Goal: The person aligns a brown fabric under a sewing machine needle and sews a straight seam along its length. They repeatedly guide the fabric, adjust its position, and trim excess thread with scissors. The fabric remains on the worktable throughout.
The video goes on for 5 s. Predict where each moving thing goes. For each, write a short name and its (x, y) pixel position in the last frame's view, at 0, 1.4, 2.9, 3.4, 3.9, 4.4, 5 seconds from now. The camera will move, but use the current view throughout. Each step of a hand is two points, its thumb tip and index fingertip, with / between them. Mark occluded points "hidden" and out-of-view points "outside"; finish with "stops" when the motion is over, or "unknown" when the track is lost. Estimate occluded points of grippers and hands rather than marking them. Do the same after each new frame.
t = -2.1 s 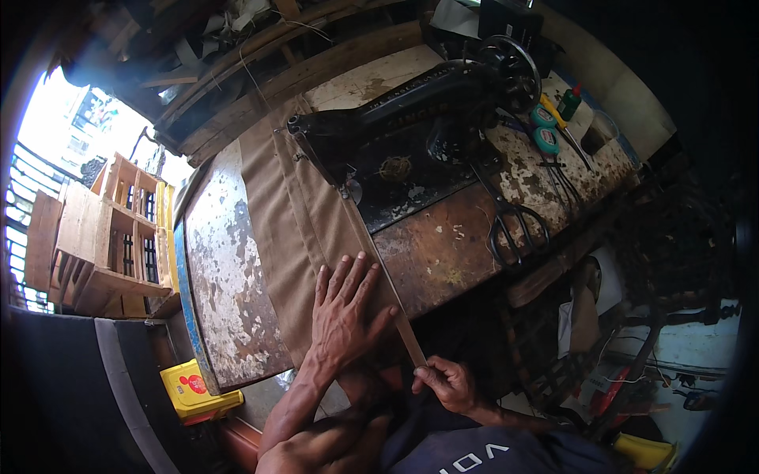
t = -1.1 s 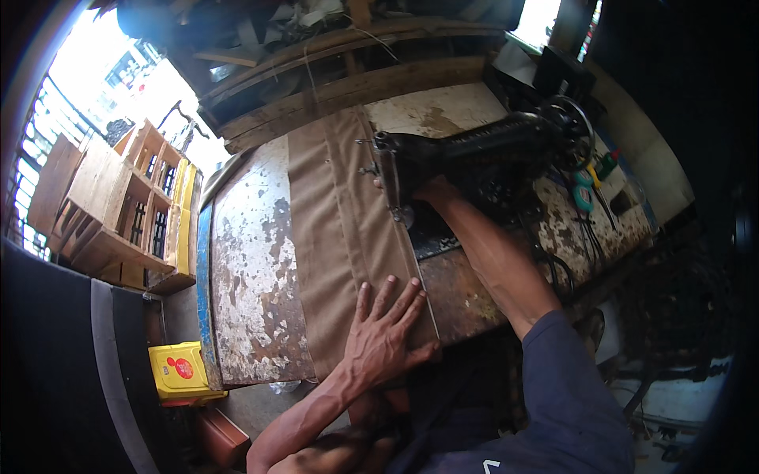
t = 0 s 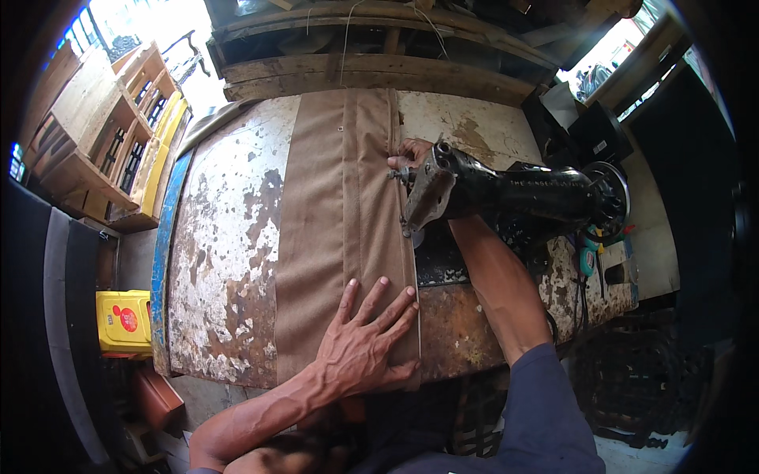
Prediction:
brown fabric panel: (346, 231) (346, 209) (351, 256) (349, 250) (350, 247) (348, 245) (345, 250)
narrow brown fabric strip: (413, 296) (416, 278) (427, 331) (393, 333) (386, 337) (379, 337) (407, 312)
left hand: (413, 365)/(413, 306) (414, 286)/(415, 249) (370, 313)/(364, 277) (379, 361)/(388, 326) (396, 348)/(399, 302) (398, 356)/(399, 303) (406, 375)/(411, 312)
right hand: (395, 156)/(395, 161) (384, 113)/(393, 111) (436, 416)/(431, 409) (396, 424)/(386, 427) (386, 428)/(381, 427) (385, 421)/(380, 420) (435, 228)/(439, 228)

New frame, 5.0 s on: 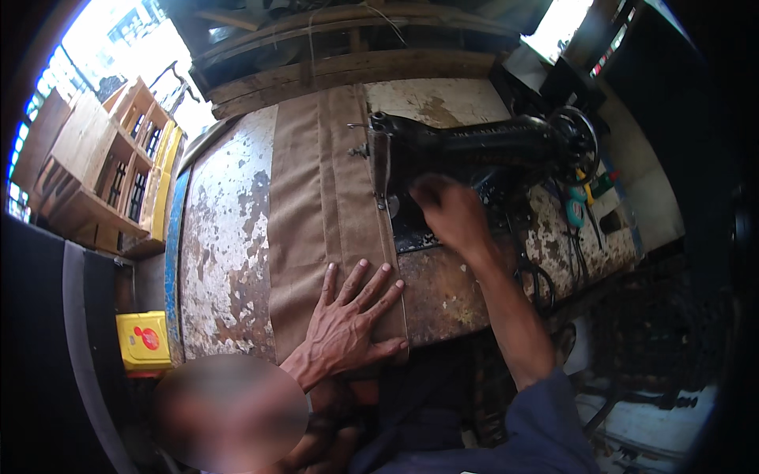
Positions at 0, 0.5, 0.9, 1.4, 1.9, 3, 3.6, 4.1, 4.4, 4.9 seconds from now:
brown fabric panel: (330, 231) (329, 223) (330, 221) (332, 215) (332, 204) (330, 209) (330, 238) (334, 244) (329, 227) (331, 229)
narrow brown fabric strip: (397, 284) (405, 273) (404, 271) (404, 270) (405, 263) (400, 292) (400, 292) (422, 315) (408, 332) (403, 329)
left hand: (403, 345)/(399, 282) (412, 347)/(408, 285) (410, 344)/(408, 283) (407, 312)/(402, 253) (403, 280)/(397, 223) (390, 243)/(395, 214) (370, 303)/(369, 269) (369, 302)/(367, 270) (370, 301)/(368, 267) (390, 318)/(390, 276)
right hand: (410, 199)/(417, 201) (390, 154)/(382, 151) (417, 137)/(387, 140) (365, 135)/(372, 142) (361, 119)/(368, 120) (395, 162)/(399, 152) (372, 359)/(379, 350) (443, 377)/(436, 387) (422, 412)/(410, 416) (399, 411)/(394, 410)

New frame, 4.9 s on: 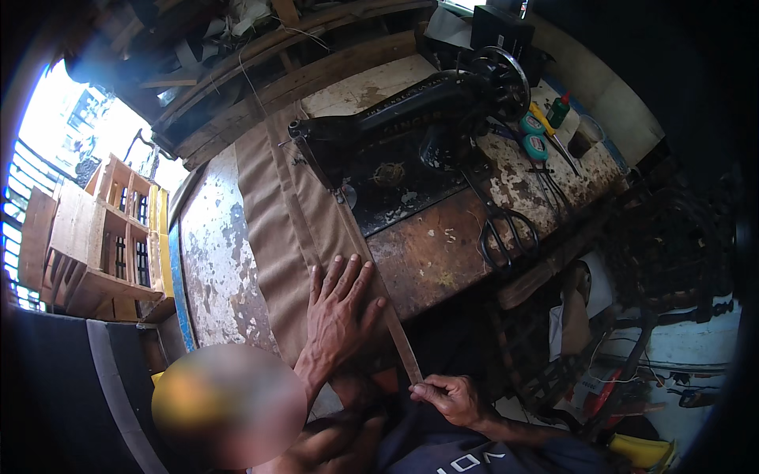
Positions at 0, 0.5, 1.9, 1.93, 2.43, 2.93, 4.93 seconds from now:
brown fabric panel: (302, 235) (302, 236) (305, 229) (306, 229) (303, 228) (316, 226) (301, 253)
narrow brown fabric strip: (387, 306) (385, 304) (365, 251) (365, 251) (368, 255) hidden (372, 309)
left hand: (380, 301)/(368, 262) (380, 304)/(367, 265) (409, 328)/(385, 268) (409, 328)/(385, 268) (399, 309)/(376, 251) unknown
right hand: (414, 389)/(411, 389) (411, 397)/(409, 394) (359, 127)/(337, 141) (357, 127)/(337, 141) (320, 149)/(323, 151) (320, 137)/(323, 132) (392, 382)/(387, 390)

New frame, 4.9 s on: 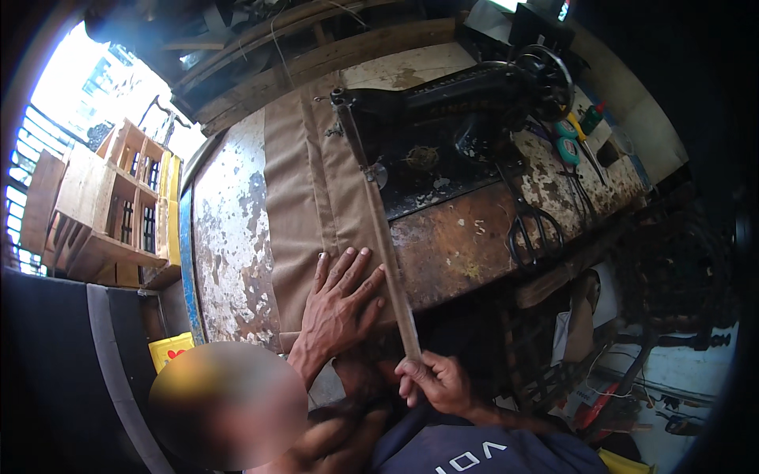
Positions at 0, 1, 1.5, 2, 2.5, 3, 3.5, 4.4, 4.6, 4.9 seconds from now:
brown fabric panel: (323, 225) (332, 215) (326, 211) (327, 209) (325, 208) (329, 216) (328, 203) (326, 201) (326, 198) (337, 200)
narrow brown fabric strip: (396, 290) (408, 274) (411, 281) (404, 285) (398, 283) (403, 263) (403, 242) (406, 232) stops
left hand: (379, 302)/(381, 266) (390, 292)/(377, 252) (392, 282)/(384, 239) (397, 286)/(392, 245) (398, 293)/(391, 247) (412, 304)/(395, 247) (423, 306)/(404, 247) (424, 305)/(407, 247) (419, 293)/(402, 236) unknown
right hand: (404, 368)/(396, 375) (424, 353)/(425, 361) (440, 362)/(434, 369) (424, 369)/(422, 377) (420, 366)/(419, 374) (407, 323)/(411, 320) (361, 140)/(359, 124) (360, 109)/(365, 121) (351, 127)/(354, 133) (348, 123)/(358, 121)

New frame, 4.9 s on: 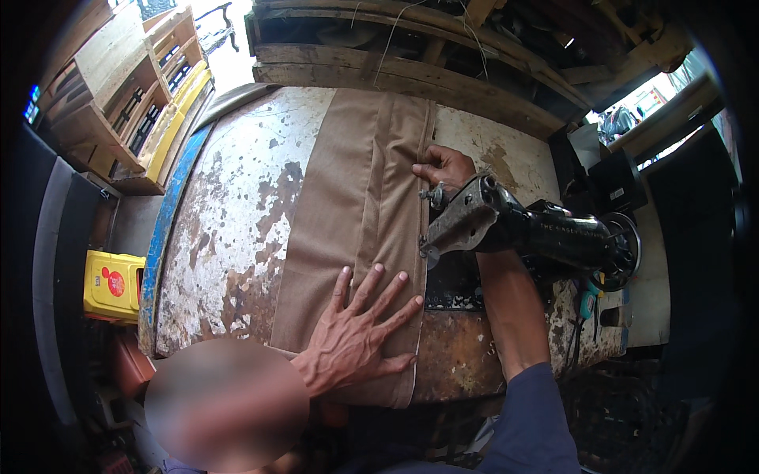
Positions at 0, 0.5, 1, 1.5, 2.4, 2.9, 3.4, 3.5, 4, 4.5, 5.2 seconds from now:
brown fabric panel: (358, 237) (361, 232) (363, 225) (363, 240) (359, 268) (368, 261) (360, 259) (360, 257) (357, 260) (359, 243) (356, 242)
narrow brown fabric strip: (421, 316) (423, 314) (425, 309) (414, 334) (421, 366) (399, 357) (393, 359) (393, 360) (405, 348) (413, 326) (414, 320)
right hand: (413, 167)/(424, 170) (417, 146)/(426, 143) (419, 131)/(426, 127) (444, 269)/(448, 280) (394, 423)/(394, 417) (375, 432)/(367, 434) (374, 436)/(370, 440) (375, 438)/(369, 440) (398, 424)/(401, 420) (418, 202)/(425, 176) (435, 186)/(427, 188)

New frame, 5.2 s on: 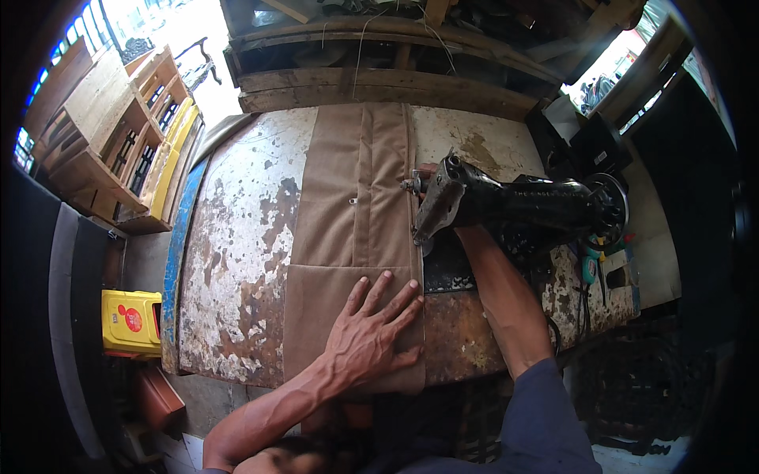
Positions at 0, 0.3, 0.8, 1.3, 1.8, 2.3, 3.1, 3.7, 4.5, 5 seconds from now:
brown fabric panel: (356, 243) (359, 241) (360, 238) (359, 236) (356, 257) (365, 272) (365, 263) (365, 258) (363, 246) (356, 247)
narrow brown fabric strip: (420, 308) (421, 308) (424, 308) (424, 306) (422, 322) (429, 348) (428, 355) (421, 352) (421, 315) (423, 308)
right hand: (422, 181)/(415, 185) (405, 174)/(409, 173) (411, 152)/(418, 150) (413, 151)/(421, 143) (365, 394)/(373, 383) (404, 426)/(405, 428) (418, 426)/(406, 425) (408, 426)/(397, 426) (430, 175)/(415, 175) (426, 183)/(420, 169)

